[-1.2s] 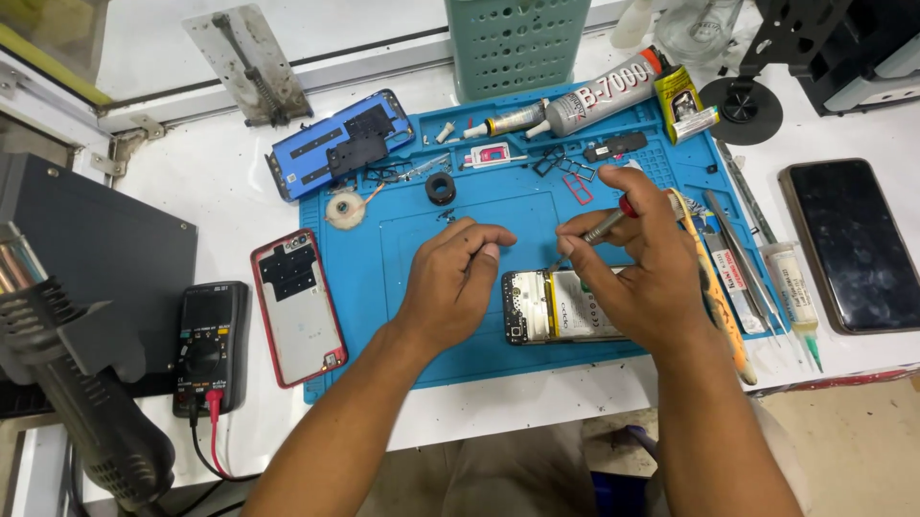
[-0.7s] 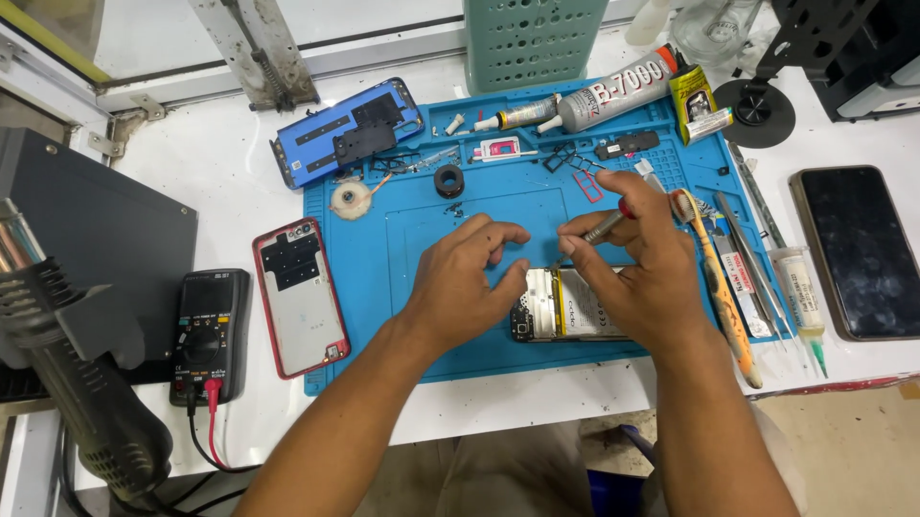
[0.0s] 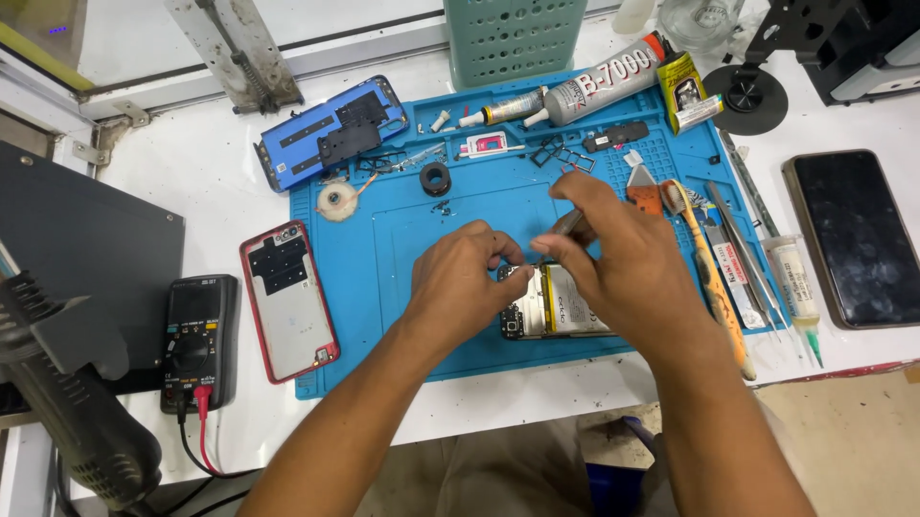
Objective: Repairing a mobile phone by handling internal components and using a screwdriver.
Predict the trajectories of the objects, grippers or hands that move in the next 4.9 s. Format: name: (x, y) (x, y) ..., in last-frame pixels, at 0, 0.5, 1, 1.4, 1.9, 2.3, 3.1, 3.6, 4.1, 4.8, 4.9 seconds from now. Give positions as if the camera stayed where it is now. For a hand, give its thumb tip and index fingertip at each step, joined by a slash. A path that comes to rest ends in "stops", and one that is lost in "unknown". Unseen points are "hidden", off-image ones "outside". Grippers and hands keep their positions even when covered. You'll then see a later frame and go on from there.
silver precision screwdriver with red cap: (566, 228) (563, 234) (569, 230) (571, 227) (571, 232) (572, 234) (596, 223) (598, 223) (594, 226) (608, 224) (612, 223)
left hand: (523, 275)/(513, 271) (524, 276)/(513, 271) (523, 276)/(524, 269) (526, 272)/(525, 269) (514, 268)/(519, 262) (508, 260)/(513, 254) (500, 268)/(507, 261) (499, 268)/(508, 261) (500, 267)/(510, 262) (506, 257)/(522, 256) (508, 258)/(524, 257)
right hand: (540, 253)/(552, 199) (558, 256)/(556, 191) (549, 251)/(568, 188) (549, 254)/(571, 180) (544, 255)/(569, 188) (544, 258)/(568, 188) (577, 227)/(630, 171) (581, 225)/(632, 167) (572, 232)/(626, 177) (579, 229)/(652, 175) (580, 229)/(655, 175)

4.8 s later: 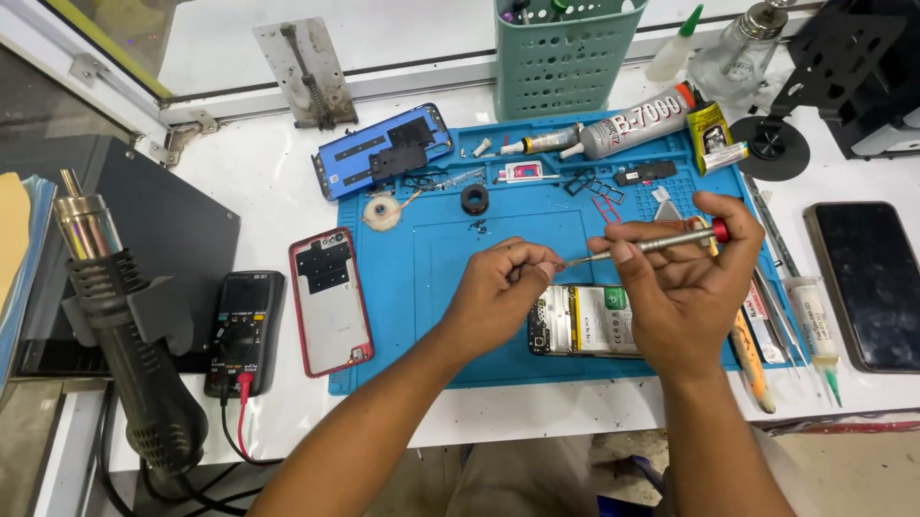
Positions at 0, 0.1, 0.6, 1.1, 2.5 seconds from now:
silver precision screwdriver with red cap: (650, 246) (654, 245) (660, 248) (665, 253) (615, 279)
right hand: (621, 249)/(695, 204) (622, 249)/(698, 204) (620, 259)/(692, 205) (625, 264)/(698, 210) (581, 297)/(609, 249)

